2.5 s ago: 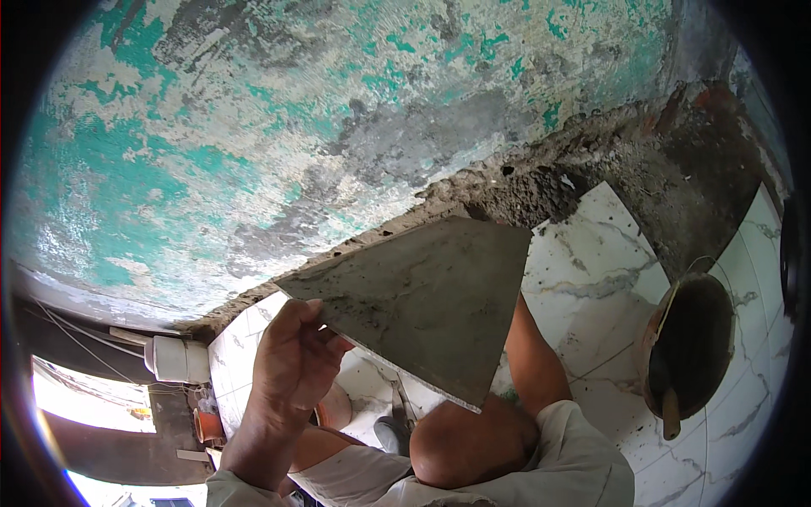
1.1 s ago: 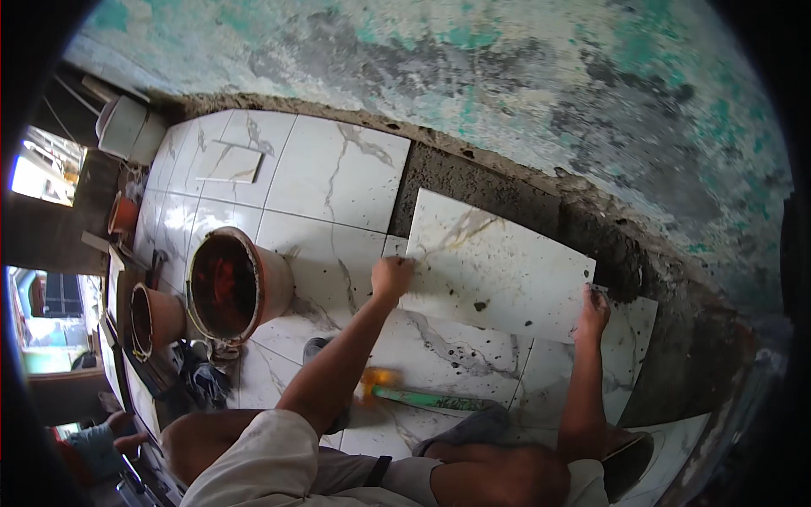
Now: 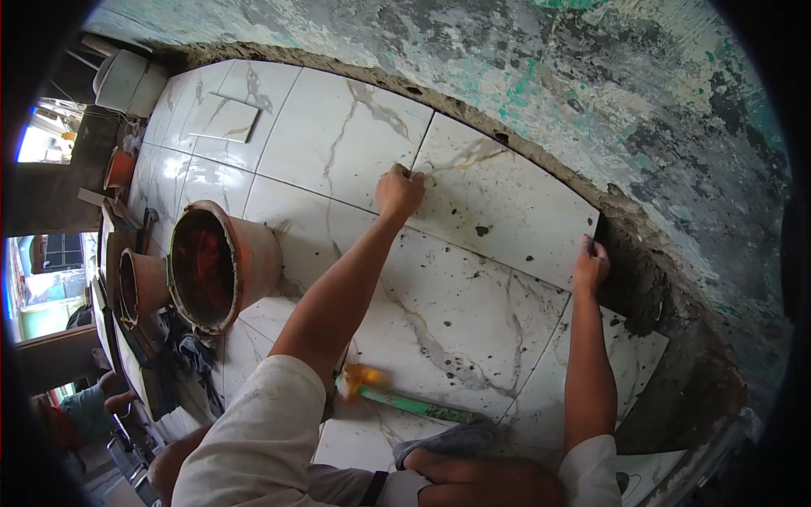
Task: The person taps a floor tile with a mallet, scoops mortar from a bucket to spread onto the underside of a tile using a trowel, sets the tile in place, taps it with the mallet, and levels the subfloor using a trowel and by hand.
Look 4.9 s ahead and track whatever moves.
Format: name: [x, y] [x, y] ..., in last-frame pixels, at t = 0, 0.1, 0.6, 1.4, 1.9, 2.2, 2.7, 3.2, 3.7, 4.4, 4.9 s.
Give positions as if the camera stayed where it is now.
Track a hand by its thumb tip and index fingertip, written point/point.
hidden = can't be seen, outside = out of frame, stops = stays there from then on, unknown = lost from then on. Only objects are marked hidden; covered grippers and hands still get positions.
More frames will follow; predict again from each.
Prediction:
orange mallet with green handle: [390, 398] [390, 398] [390, 398] [390, 398] [383, 396] [403, 378] [566, 241] [490, 217] [531, 248] [567, 255] [561, 256]
left hand: [422, 177]/[407, 178] [421, 178]/[408, 179] [417, 186]/[406, 175] [406, 227]/[409, 193] [415, 231]/[426, 177] [428, 236]/[433, 168] [446, 244]/[435, 167] [446, 243]/[434, 166] [445, 242]/[435, 164] stops
right hand: [586, 236]/[587, 243] [585, 237]/[587, 242] [582, 234]/[589, 240] [579, 237]/[592, 240] [417, 425]/[423, 401] [441, 414]/[443, 403] [520, 311]/[534, 302] [493, 297]/[506, 277] [525, 321]/[547, 299] [541, 328]/[561, 313] [537, 325]/[555, 314]

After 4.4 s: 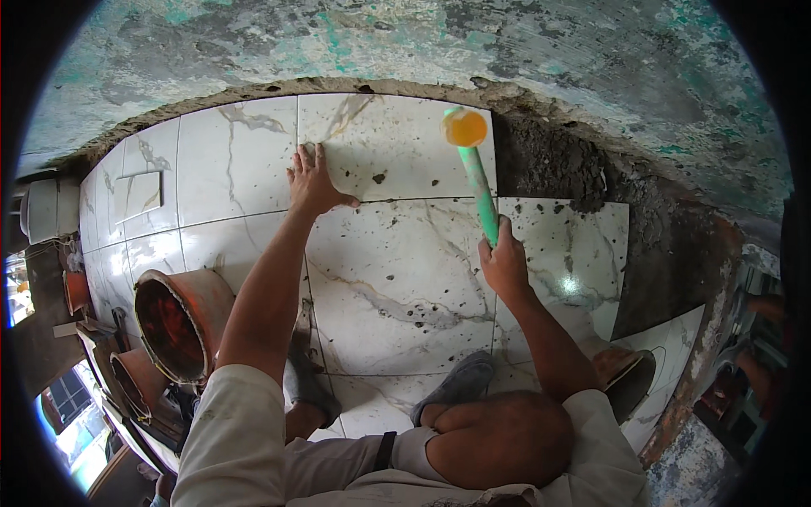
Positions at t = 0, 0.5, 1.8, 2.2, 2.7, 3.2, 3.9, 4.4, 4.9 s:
orange mallet with green handle: [474, 165] [470, 169] [395, 144] [390, 161] [402, 123] [399, 131] [452, 150] [476, 181] [468, 190]
right hand: [483, 244]/[497, 222] [478, 243]/[492, 225] [428, 217]/[437, 204] [430, 228]/[437, 209] [448, 197]/[455, 175] [455, 188]/[461, 165] [475, 213]/[486, 197] [506, 239]/[515, 223] [493, 257]/[505, 236]

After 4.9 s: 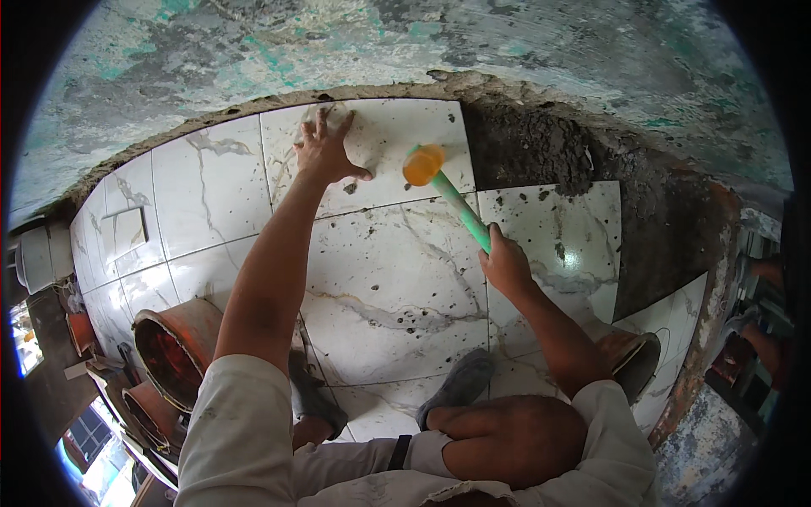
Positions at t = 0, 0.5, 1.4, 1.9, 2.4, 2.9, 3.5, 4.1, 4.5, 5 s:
orange mallet with green handle: [445, 188] [438, 160] [457, 186] [490, 196] [449, 167] [447, 165] [445, 165] [455, 176] [467, 157] [322, 165]
left hand: [362, 182]/[352, 114] [360, 180]/[350, 113] [365, 181]/[352, 114] [373, 183]/[364, 126] [397, 199]/[386, 131] unknown
right hand: [479, 254]/[489, 230] [474, 227]/[486, 201] [479, 254]/[491, 231] [494, 271]/[507, 262] [468, 236]/[487, 226] [469, 233]/[486, 227] [471, 223]/[488, 213] [478, 239]/[495, 224] [485, 232]/[502, 225] [334, 220]/[352, 217]

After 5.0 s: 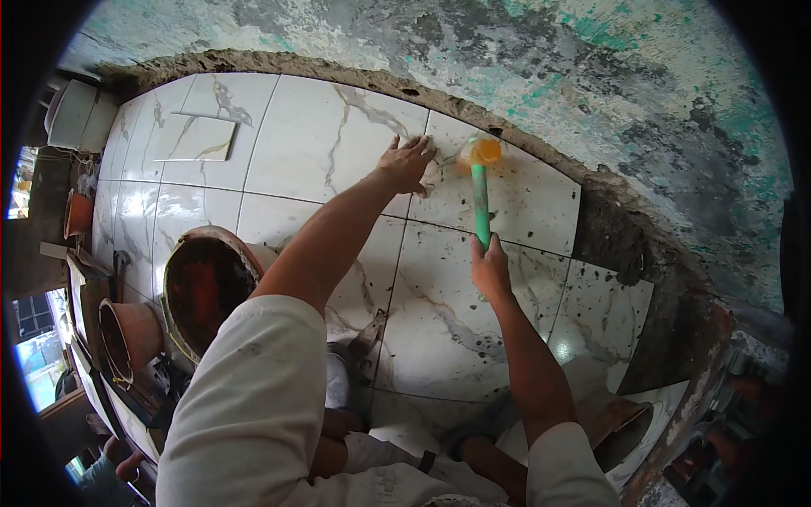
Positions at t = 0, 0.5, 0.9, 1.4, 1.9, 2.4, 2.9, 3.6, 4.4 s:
orange mallet with green handle: [480, 185] [485, 196] [502, 214] [545, 222] [539, 214] [496, 188] [516, 206] [523, 216] [536, 235]
right hand: [473, 235]/[482, 239] [474, 242]/[478, 245] [487, 255]/[482, 262] [518, 258]/[510, 267] [509, 261]/[507, 269] [482, 246]/[491, 252] [509, 260]/[522, 265] [519, 263]/[531, 269] [534, 292]/[549, 289]

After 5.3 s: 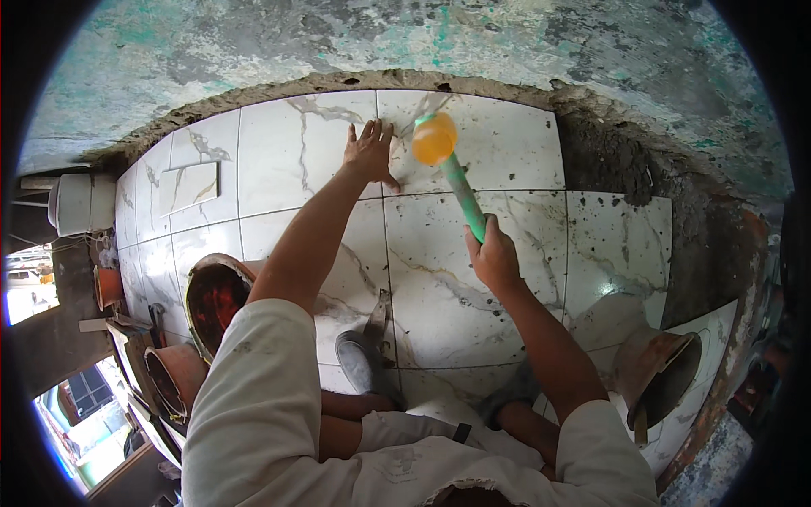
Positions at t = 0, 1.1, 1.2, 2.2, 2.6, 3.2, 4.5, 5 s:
orange mallet with green handle: [452, 171] [448, 139] [447, 135] [456, 135] [507, 166] [503, 154] [456, 147] [442, 174]
right hand: [468, 229]/[483, 221] [460, 196]/[476, 199] [459, 197]/[475, 199] [468, 205]/[483, 209] [499, 220]/[506, 229] [484, 210]/[482, 227] [462, 215]/[476, 218] [462, 227]/[475, 224]

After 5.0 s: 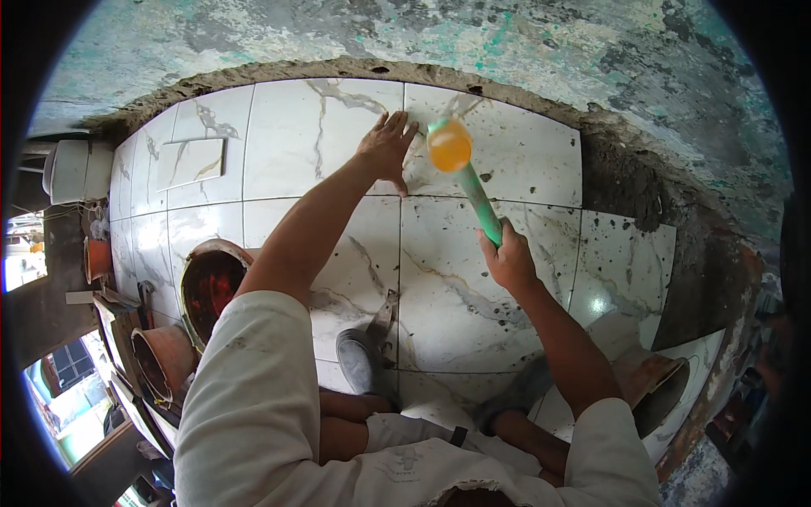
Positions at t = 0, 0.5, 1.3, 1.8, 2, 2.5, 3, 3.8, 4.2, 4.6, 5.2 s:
orange mallet with green handle: [466, 179] [481, 201] [557, 179] [562, 165] [565, 174] [555, 207] [569, 210] [518, 170] [551, 164] [535, 167] [574, 172]
right hand: [481, 236]/[493, 233] [500, 251]/[515, 253] [557, 225]/[573, 227] [563, 225]/[578, 225] [564, 225]/[577, 228] [556, 251]/[572, 246] [565, 255]/[578, 257] [523, 224]/[542, 219] [551, 216]/[566, 219] [536, 215]/[552, 217] [556, 235]/[567, 229]

